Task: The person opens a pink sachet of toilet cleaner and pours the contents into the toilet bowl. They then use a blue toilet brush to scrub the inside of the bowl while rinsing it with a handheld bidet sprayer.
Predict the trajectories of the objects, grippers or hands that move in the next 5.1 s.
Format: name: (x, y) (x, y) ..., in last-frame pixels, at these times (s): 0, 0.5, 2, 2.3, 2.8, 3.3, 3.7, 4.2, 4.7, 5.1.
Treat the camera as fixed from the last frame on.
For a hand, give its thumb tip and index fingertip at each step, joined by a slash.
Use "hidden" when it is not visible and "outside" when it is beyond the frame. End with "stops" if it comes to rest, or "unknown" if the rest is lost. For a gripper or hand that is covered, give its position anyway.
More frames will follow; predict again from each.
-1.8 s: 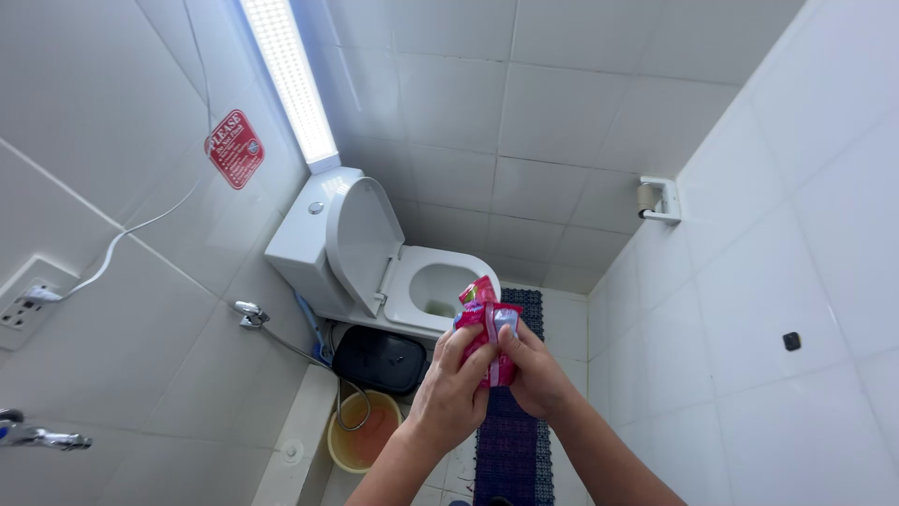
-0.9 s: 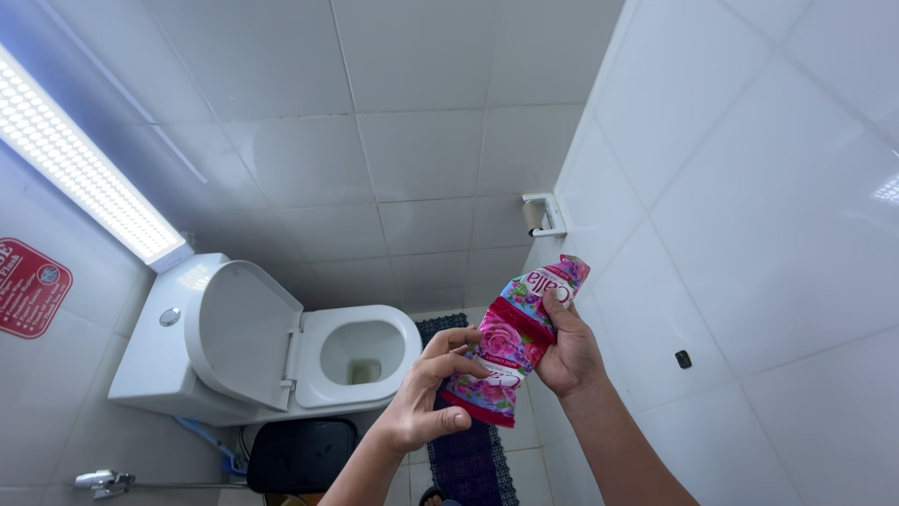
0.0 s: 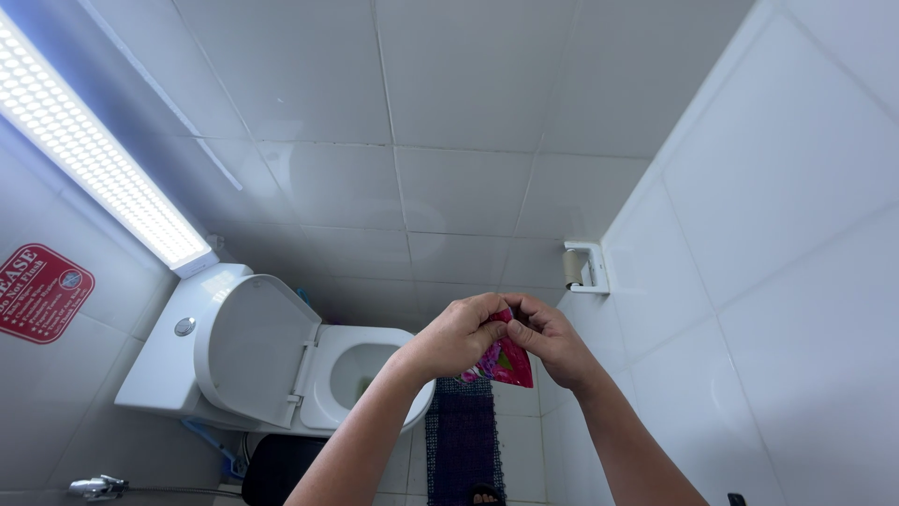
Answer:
pink Calla sachet: (513, 360) (515, 335) (497, 330) (498, 343) (506, 344) (522, 347) (512, 345) (449, 315) (269, 347) (217, 371)
pink Calla sachet: (482, 364) (482, 344) (468, 336) (467, 344) (471, 349) (468, 346) (441, 340) (309, 369) (276, 412) (174, 331)
left hand: (504, 323)/(506, 328) (504, 305)/(496, 305) (482, 364)/(463, 335) (471, 362)/(460, 354) (471, 359)/(461, 354) (482, 379)/(471, 347) (462, 354)/(457, 348) (337, 356)/(331, 353) (253, 352)/(268, 340) (154, 346)/(171, 333)
right hand: (510, 322)/(493, 304) (509, 295)/(510, 315) (481, 356)/(490, 340) (480, 348)/(492, 349) (488, 372)/(495, 364) (496, 356)/(489, 354) (491, 340)/(481, 342) (428, 300)/(422, 302) (258, 340)/(251, 332) (207, 387)/(211, 345)

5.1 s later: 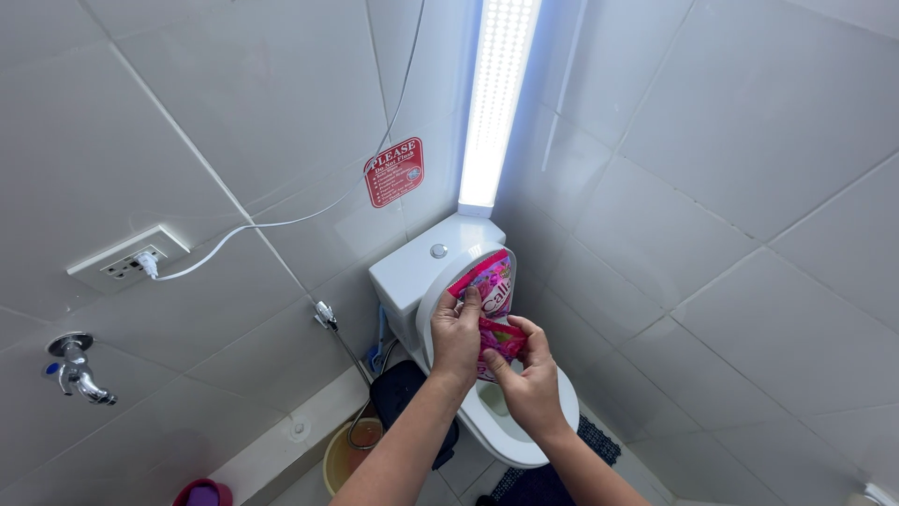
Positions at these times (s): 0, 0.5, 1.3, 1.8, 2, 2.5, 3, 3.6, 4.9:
pink Calla sachet: (499, 344) (526, 320) (569, 341) (584, 349) (600, 362) (669, 400) (771, 497) outside outside
pink Calla sachet: (486, 285) (401, 259) (396, 270) stops
left hand: (472, 288)/(484, 286) (389, 246)/(396, 250) (397, 263)/(374, 257) (443, 257)/(434, 246) (540, 307)/(546, 283) (674, 362)/(668, 365) (778, 463)/(778, 461) outside outside
right hand: (487, 351)/(505, 320) (543, 320)/(548, 317) (597, 349)/(603, 347) (614, 356)/(618, 352) (632, 371)/(638, 367) (707, 409)/(701, 400) (800, 483)/(791, 467) outside/(772, 503) outside

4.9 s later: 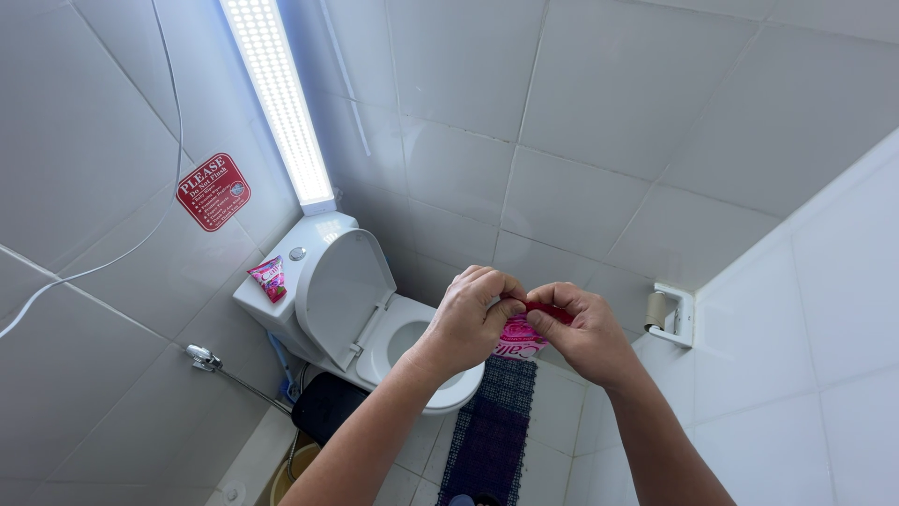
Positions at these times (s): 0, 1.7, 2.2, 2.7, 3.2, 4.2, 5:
pink Calla sachet: (523, 333) (449, 311) (449, 294) (464, 265) (464, 263) (426, 307) (422, 330)
right hand: (531, 313)/(524, 304) (462, 295)/(460, 296) (453, 278)/(457, 280) (458, 253)/(463, 259) (469, 252)/(469, 256) (421, 294)/(425, 295) (408, 310)/(415, 308)

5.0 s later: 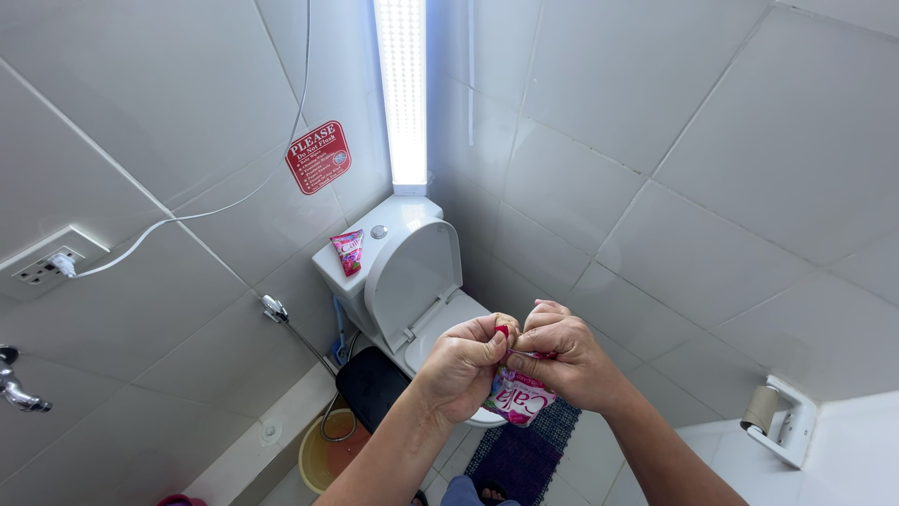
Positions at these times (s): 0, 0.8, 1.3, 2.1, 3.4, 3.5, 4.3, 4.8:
pink Calla sachet: (520, 391) (483, 365) (567, 349) (479, 325) (382, 359) (407, 371) (463, 416) (455, 438)
small pink sachet corner scrap: (501, 332) (406, 264) (566, 305) (370, 331) (268, 458) (287, 452) (379, 441) (418, 436)
left hand: (510, 334)/(506, 337) (414, 269)/(420, 272) (567, 307)/(568, 306) (370, 338)/(372, 336) (269, 458)/(269, 456) (287, 453)/(287, 452) (422, 444)/(420, 433) (422, 436)/(419, 428)
right hand: (508, 363)/(514, 362) (483, 345)/(483, 346) (573, 334)/(572, 331) (485, 312)/(483, 307) (392, 348)/(399, 342) (417, 360)/(422, 355) (468, 407)/(465, 399) (445, 423)/(452, 419)

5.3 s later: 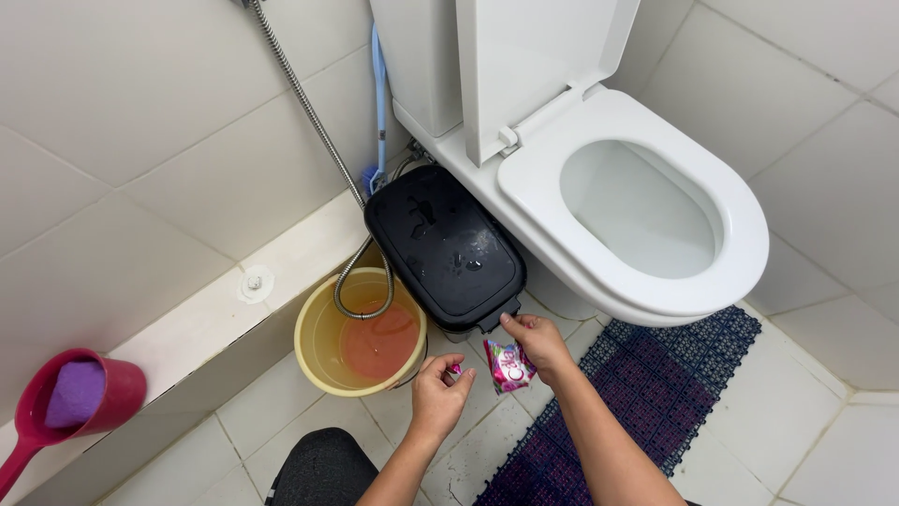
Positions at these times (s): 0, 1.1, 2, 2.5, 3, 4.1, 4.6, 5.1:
pink Calla sachet: (508, 364) (517, 362) (503, 371) (538, 372) (528, 353) (593, 426) (606, 437) (546, 396)
small pink sachet corner scrap: (455, 370) (484, 352) (482, 346) (430, 348) (434, 329) hidden hidden hidden
black trash bin lid: (444, 245) (441, 254) (442, 256) (443, 251) (449, 251) (460, 245) (470, 246) (460, 254)
left hand: (473, 373)/(463, 359) (506, 357)/(480, 336) (490, 350)/(487, 338) (449, 353)/(434, 333) (450, 324)/(441, 317) (373, 200)/(372, 213) (385, 190)/(386, 209) (373, 210)/(373, 227)
right hand: (502, 315)/(508, 330) (503, 337)/(521, 304) (502, 320)/(500, 333) (526, 337)/(533, 322) (519, 314)/(530, 294) (588, 381)/(593, 368) (606, 393)/(608, 383) (550, 345)/(547, 345)

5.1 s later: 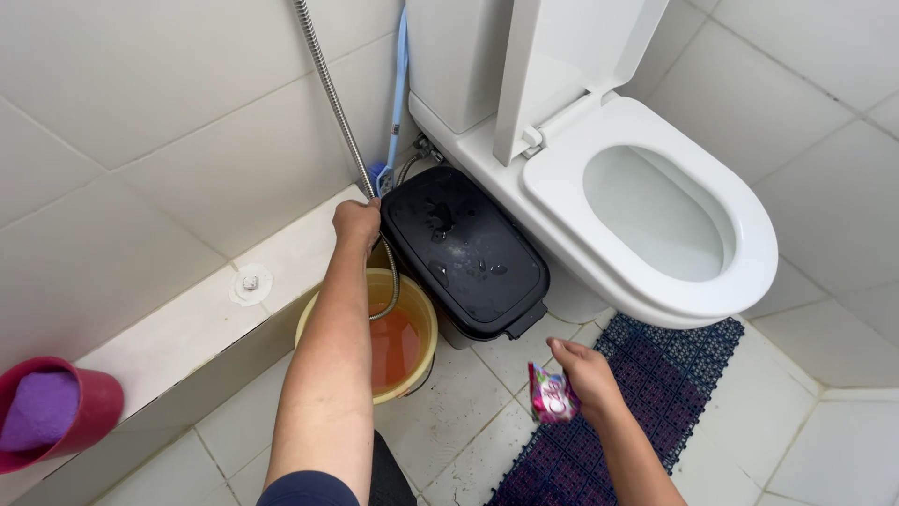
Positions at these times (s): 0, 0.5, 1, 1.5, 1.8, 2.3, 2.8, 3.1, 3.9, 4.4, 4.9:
pink Calla sachet: (551, 395) (553, 366) (643, 390) (668, 396) (682, 402) (690, 431) (588, 392) (602, 364) (637, 376) (660, 373) (643, 377)
black trash bin lid: (464, 250) (469, 252) (489, 232) (493, 237) (492, 233) (467, 250) stops
left hand: (378, 199)/(376, 218) (374, 210)/(375, 228) (390, 179)/(402, 190) (408, 209)/(433, 184) (401, 198)/(420, 171) (344, 215)/(346, 187) (590, 423)/(582, 351) (588, 376)/(581, 362) (426, 380)/(414, 364) (368, 389)/(372, 388) (614, 399)/(605, 329)
right hand: (556, 343)/(550, 344) (551, 315)/(549, 324) (608, 338)/(610, 335) (645, 330)/(643, 334) (667, 335)/(663, 336) (685, 363)/(678, 360) (588, 356)/(590, 334) (584, 375)/(621, 324) (656, 376)/(658, 361) (677, 373)/(682, 361) (660, 374)/(655, 366)

